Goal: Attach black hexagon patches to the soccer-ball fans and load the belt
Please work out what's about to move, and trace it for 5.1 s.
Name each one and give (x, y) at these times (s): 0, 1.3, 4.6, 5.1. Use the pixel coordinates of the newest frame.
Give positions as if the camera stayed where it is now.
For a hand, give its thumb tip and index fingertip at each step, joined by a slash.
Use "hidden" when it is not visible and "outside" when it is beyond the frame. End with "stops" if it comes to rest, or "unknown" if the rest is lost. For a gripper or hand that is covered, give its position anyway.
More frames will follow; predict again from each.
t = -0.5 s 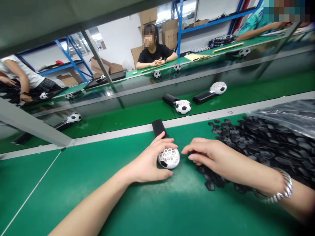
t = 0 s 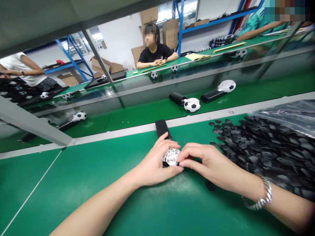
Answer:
soccer-ball fan with black handle: (168, 148) (172, 147) (163, 108) (163, 108)
soccer-ball fan with black handle: hidden hidden (67, 122) (82, 114)
black hexagon patch: (178, 163) (164, 160) hidden hidden
left hand: (183, 171)/(183, 150) (169, 169)/(175, 145) (123, 112)/(110, 107) (86, 120)/(83, 120)
right hand: (182, 160)/(180, 166) (204, 164)/(203, 169) unknown

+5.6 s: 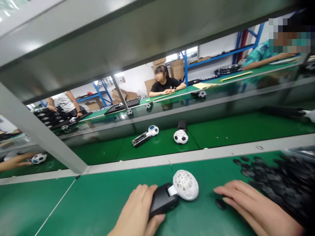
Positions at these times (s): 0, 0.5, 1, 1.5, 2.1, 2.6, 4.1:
soccer-ball fan with black handle: (175, 191) (193, 196) (197, 198) (199, 199) (199, 200) (188, 191) (191, 192)
black hexagon patch: (220, 204) (219, 200) (218, 211) (210, 211) (207, 211) (185, 201) hidden
black hexagon patch: hidden hidden hidden hidden hidden (219, 202) (208, 209)
left hand: (159, 216)/(157, 188) (203, 209)/(198, 171) (208, 214)/(199, 172) (213, 213)/(201, 175) (214, 215)/(206, 178) (175, 191)/(197, 177) (214, 218)/(203, 183)
right hand: (224, 200)/(213, 192) (226, 198)/(219, 197) (226, 212)/(219, 215) (215, 207)/(212, 200) (212, 208)/(205, 185) (223, 205)/(216, 200) (212, 206)/(205, 199)

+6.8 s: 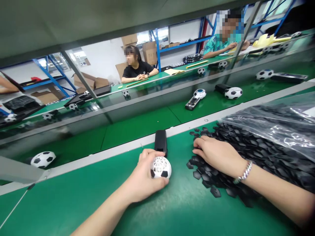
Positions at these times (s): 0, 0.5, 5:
soccer-ball fan with black handle: (160, 159) (162, 167) (186, 114)
black hexagon patch: (164, 174) (156, 179) hidden
left hand: (166, 183)/(167, 157) (165, 192)/(171, 166) unknown
right hand: (196, 150)/(198, 151) (178, 170)/(174, 174) unknown

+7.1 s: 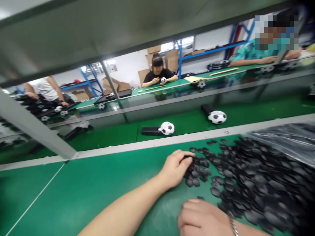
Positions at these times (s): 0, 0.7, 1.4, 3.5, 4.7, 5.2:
soccer-ball fan with black handle: (79, 129) (79, 129) (79, 129) (122, 164) (138, 190) (141, 186)
black hexagon patch: hidden hidden hidden hidden (164, 189) (157, 186)
left hand: (191, 158)/(196, 155) (160, 135)/(178, 139) (162, 136)/(176, 142) (126, 175)/(125, 168) (169, 198)/(167, 166) (149, 180)/(169, 167)
right hand: (178, 233)/outside (179, 200)/(175, 176) (189, 167)/(189, 169) unknown

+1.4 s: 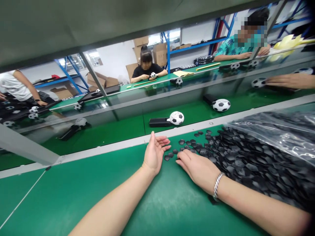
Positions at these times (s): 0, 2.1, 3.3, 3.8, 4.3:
soccer-ball fan with black handle: (75, 128) (94, 174) (130, 192) (127, 191) (128, 189)
black hexagon patch: hidden hidden (156, 186) (148, 184) (148, 183)
black hexagon patch: hidden hidden hidden (173, 183) (162, 183)
left hand: (152, 133)/(165, 138) (116, 177)/(115, 169) (160, 194)/(158, 163) (140, 179)/(159, 163) (140, 176)/(161, 163)

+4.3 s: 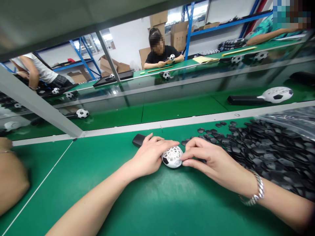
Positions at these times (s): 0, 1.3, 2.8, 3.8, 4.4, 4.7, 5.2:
soccer-ball fan with black handle: (165, 153) (167, 152) (171, 151) (171, 151) (172, 151) (172, 150) (168, 143)
black hexagon patch: (183, 161) (178, 163) (167, 166) (167, 166) (167, 166) (165, 164) hidden
black hexagon patch: hidden hidden (180, 170) (178, 166) (179, 166) (177, 165) (165, 158)
left hand: (158, 154)/(180, 145) (182, 169)/(181, 147) (185, 183)/(183, 149) (182, 174)/(184, 154) (181, 172)/(186, 154) (179, 171)/(184, 153) (169, 164)/(171, 143)
right hand: (185, 160)/(181, 162) (178, 159)/(176, 146) (183, 166)/(182, 172) (181, 164)/(182, 166) (181, 163)/(184, 166) (182, 150)/(182, 150) (192, 148)/(186, 149)

